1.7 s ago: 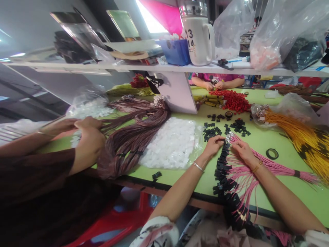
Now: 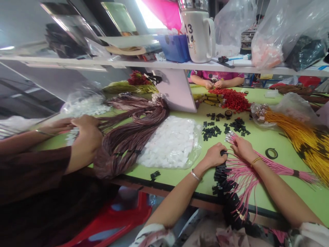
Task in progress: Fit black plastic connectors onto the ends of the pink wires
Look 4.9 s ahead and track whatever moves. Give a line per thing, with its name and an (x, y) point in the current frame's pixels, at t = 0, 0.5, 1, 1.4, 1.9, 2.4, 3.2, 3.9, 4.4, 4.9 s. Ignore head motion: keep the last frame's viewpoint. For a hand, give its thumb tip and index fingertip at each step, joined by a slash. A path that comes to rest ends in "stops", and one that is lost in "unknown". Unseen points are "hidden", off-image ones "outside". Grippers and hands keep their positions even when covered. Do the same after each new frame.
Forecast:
bundle of pink wires: (260, 165) (256, 164) (255, 163) (256, 162) (254, 163) stops
black plastic connector: (223, 152) (220, 160) hidden hidden hidden hidden hidden hidden hidden hidden
black plastic connector: hidden hidden hidden (214, 129) (216, 135) (223, 140) (222, 141) (221, 143) hidden hidden
black plastic connector: hidden hidden hidden hidden hidden hidden hidden hidden (203, 134) (213, 138)
left hand: (153, 157)/(156, 153) (156, 168)/(156, 170) (147, 142)/(148, 146) (146, 139)/(147, 138) (148, 142)/(148, 139) (154, 145)/(156, 141) (154, 145)/(155, 144) (156, 145)/(156, 145) (135, 142)/(135, 141) (147, 145)/(148, 142)
right hand: (159, 146)/(161, 145) (158, 146)/(160, 144) (160, 146)/(160, 145) (158, 145)/(158, 145) (163, 138)/(164, 141) (160, 143)/(164, 146) stops

